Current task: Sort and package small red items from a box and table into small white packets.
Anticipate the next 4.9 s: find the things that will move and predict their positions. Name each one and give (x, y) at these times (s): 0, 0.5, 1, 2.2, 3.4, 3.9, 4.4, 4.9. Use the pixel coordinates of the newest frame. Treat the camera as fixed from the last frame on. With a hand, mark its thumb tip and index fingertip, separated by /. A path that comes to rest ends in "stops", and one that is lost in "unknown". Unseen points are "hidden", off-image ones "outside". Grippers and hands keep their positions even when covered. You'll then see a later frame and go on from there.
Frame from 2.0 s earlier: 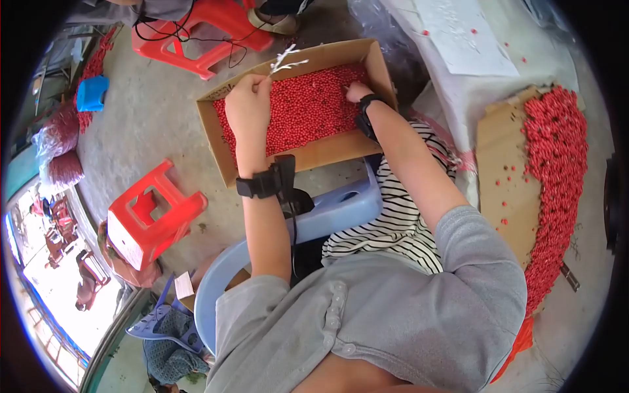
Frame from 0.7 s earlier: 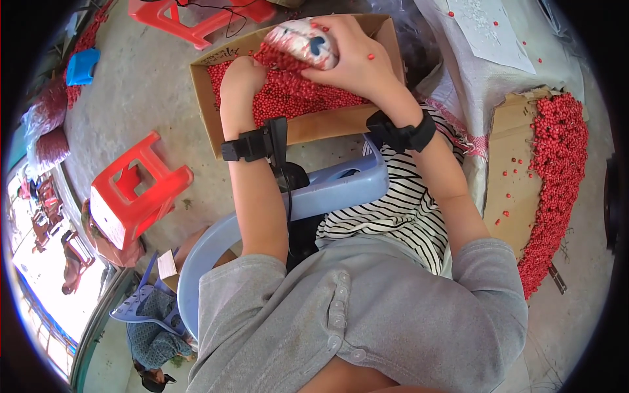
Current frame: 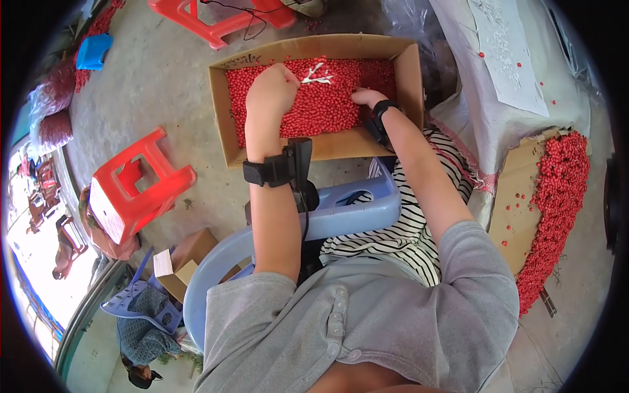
small patterned white bowl: (335, 79) (341, 88) (336, 59) (327, 71) (349, 77) (342, 59) (350, 67) (358, 75)
small branched sprig: (316, 75) (288, 77) hidden hidden (300, 84) (303, 77) (301, 82) (308, 93)
left hand: (293, 83)/(290, 81) (262, 85)/(261, 88) (280, 90)/(279, 89) (282, 90)/(274, 94) (272, 86)/(267, 72) (275, 86)/(270, 73) (274, 91)/(270, 90) (285, 81)/(273, 87)
right hand: (351, 95)/(353, 86) (360, 89)/(356, 67) (336, 85)/(343, 43) (344, 90)/(349, 47) (362, 84)/(364, 57) (348, 79)/(352, 43) (347, 99)/(340, 92) (373, 84)/(371, 55)

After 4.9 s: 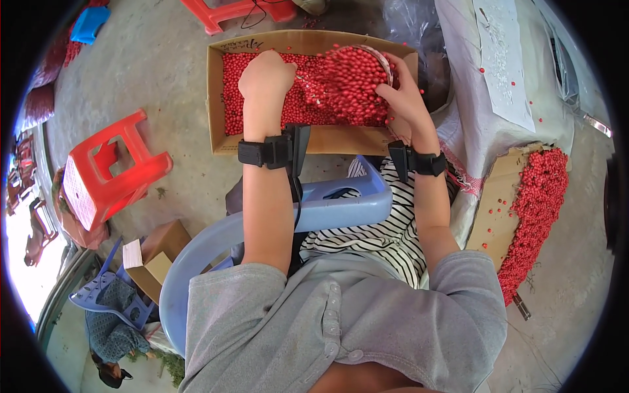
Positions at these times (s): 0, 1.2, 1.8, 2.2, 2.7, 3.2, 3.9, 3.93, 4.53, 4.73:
small branched sprig: (312, 84) (299, 42) (508, 238) (513, 216) (511, 206) hidden hidden hidden hidden hidden
small branched sprig: hidden hidden hidden hidden hidden hidden (461, 4) (463, 8) outside outside
left hand: (292, 68)/(277, 72) (277, 39)/(275, 40) (503, 229)/(505, 230) (507, 213)/(507, 211) (503, 202)/(507, 196) (522, 56)/(501, 45) outside outside outside outside
right hand: (378, 84)/(380, 57) (356, 79)/(358, 77) (468, 281)/(469, 280) (467, 274)/(466, 273) (463, 272)/(462, 272) (456, 279)/(460, 276) (438, 254)/(449, 239) (438, 252)/(449, 237) (426, 230)/(431, 215) (425, 225)/(429, 208)

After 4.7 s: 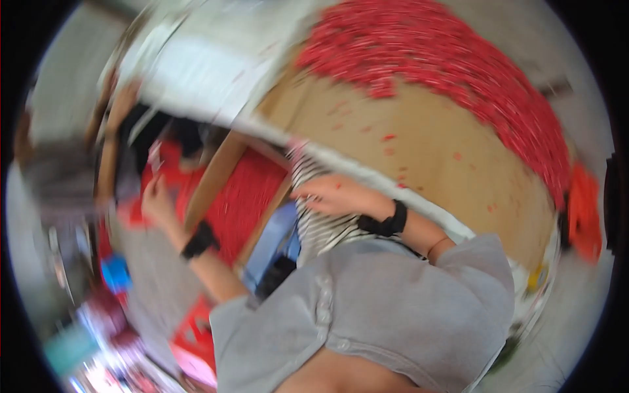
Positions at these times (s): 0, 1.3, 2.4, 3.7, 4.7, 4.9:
small patterned white bowl: hidden hidden (226, 175) (203, 199) (247, 181) (227, 179)
small branched sprig: (155, 157) (192, 206) (217, 205) hidden (220, 209) (221, 212)
left hand: (159, 177)/(154, 176) (194, 219)/(196, 221) (215, 222)/(218, 226) (224, 225)/(221, 229) (220, 224)/(218, 227) (218, 225)/(218, 229)
right hand: (307, 206)/(292, 197) (256, 188)/(255, 183) (235, 166)/(224, 163) (217, 188)/(201, 184) (253, 171)/(243, 166) (236, 165)/(220, 160)

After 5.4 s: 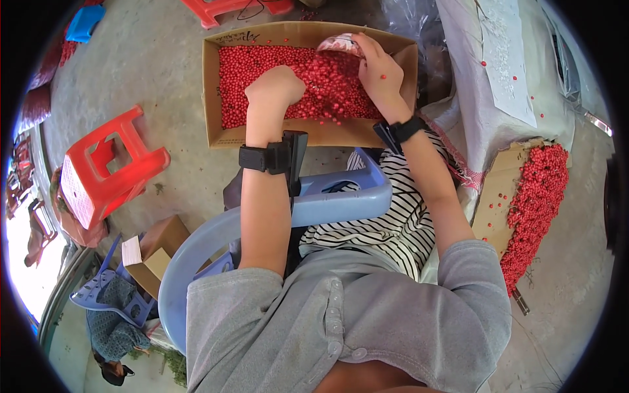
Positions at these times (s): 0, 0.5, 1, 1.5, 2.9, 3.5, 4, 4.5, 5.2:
small patterned white bowl: (341, 48) (353, 53) (366, 57) (349, 41) (338, 38) (346, 85) hidden hidden hidden
small branched sprig: (314, 78) (321, 80) (312, 70) hidden hidden (321, 61) (299, 57) (280, 5) (528, 221)
left hand: (290, 87)/(287, 88) (291, 85)/(289, 94) (287, 84)/(288, 96) (301, 84)/(304, 95) (293, 82)/(296, 92) (293, 68)/(288, 73) (282, 62)/(276, 62) (252, 24)/(253, 26) (522, 215)/(521, 209)
right hand: (367, 59)/(356, 39) (350, 86)/(348, 75) (392, 67)/(394, 42) (380, 54)/(371, 31) (379, 51)/(358, 25) (352, 82)/(351, 73) (334, 73)/(339, 74) (331, 47)/(338, 42) (497, 256)/(497, 252)

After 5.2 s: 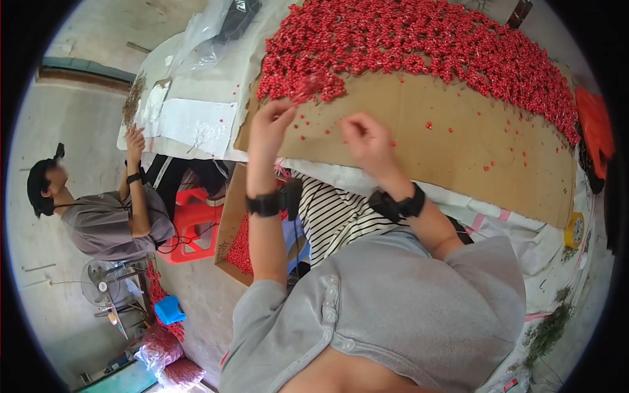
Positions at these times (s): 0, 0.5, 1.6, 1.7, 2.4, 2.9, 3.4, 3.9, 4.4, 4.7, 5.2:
small patterned white bowl: hidden hidden hidden hidden (270, 200) (270, 200) (288, 202) (263, 217) (222, 229) (253, 194) (242, 204)
small branched sprig: (309, 86) (340, 81) hidden hidden hidden hidden hidden hidden hidden hidden hidden
small branched sprig: hidden hidden hidden hidden (203, 138) (210, 215) (211, 231) (227, 230) (234, 230) stops
left hand: (291, 109)/(292, 109) (331, 97)/(329, 101) (312, 108)/(302, 114) (255, 114)/(250, 118) (192, 152)/(191, 151) (207, 229)/(205, 227) (211, 243)/(211, 242) (224, 244)/(227, 245) (235, 244)/(239, 247) (239, 242)/(240, 243) (239, 242)/(238, 243)
right hand: (341, 126)/(339, 127) (394, 142)/(391, 141) (401, 141)/(397, 140) (403, 140)/(399, 138) (363, 144)/(359, 141) (246, 199)/(246, 196) (290, 197)/(293, 195) (266, 206)/(262, 204) (235, 225)/(214, 216) (258, 199)/(248, 183) (280, 200)/(281, 196)

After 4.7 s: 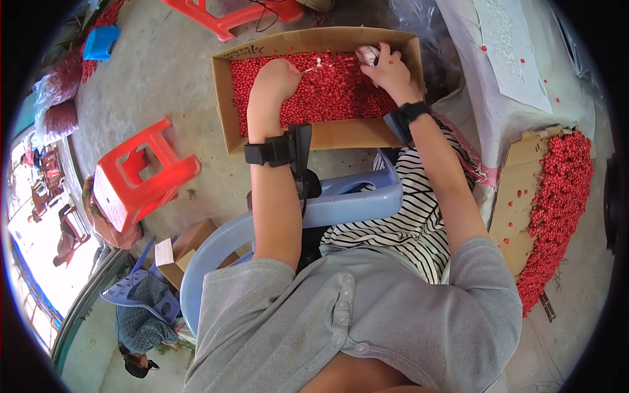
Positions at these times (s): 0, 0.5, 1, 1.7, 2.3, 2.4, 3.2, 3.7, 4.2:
small patterned white bowl: (369, 57) (362, 58) (352, 59) (358, 61) (363, 62) (355, 62) (363, 65) (368, 67) (369, 70)
small branched sprig: (316, 67) (321, 65) (306, 79) (351, 68) (312, 82) (312, 79) (316, 77) (310, 72) (310, 68)
left hand: (296, 78)/(293, 79) (298, 81)/(293, 78) (289, 80)/(288, 81) (330, 70)/(321, 67) (292, 74)/(282, 79) (293, 75)/(283, 79) (292, 70)/(283, 77) (290, 69)/(279, 77) (291, 61)/(286, 78)
right hand: (365, 68)/(380, 44) (364, 88)/(362, 79) (360, 78)/(369, 37) (381, 85)/(392, 77) (368, 74)/(382, 53) (360, 76)/(377, 47) (367, 95)/(370, 92) (376, 71)/(384, 42) (368, 73)/(385, 49)

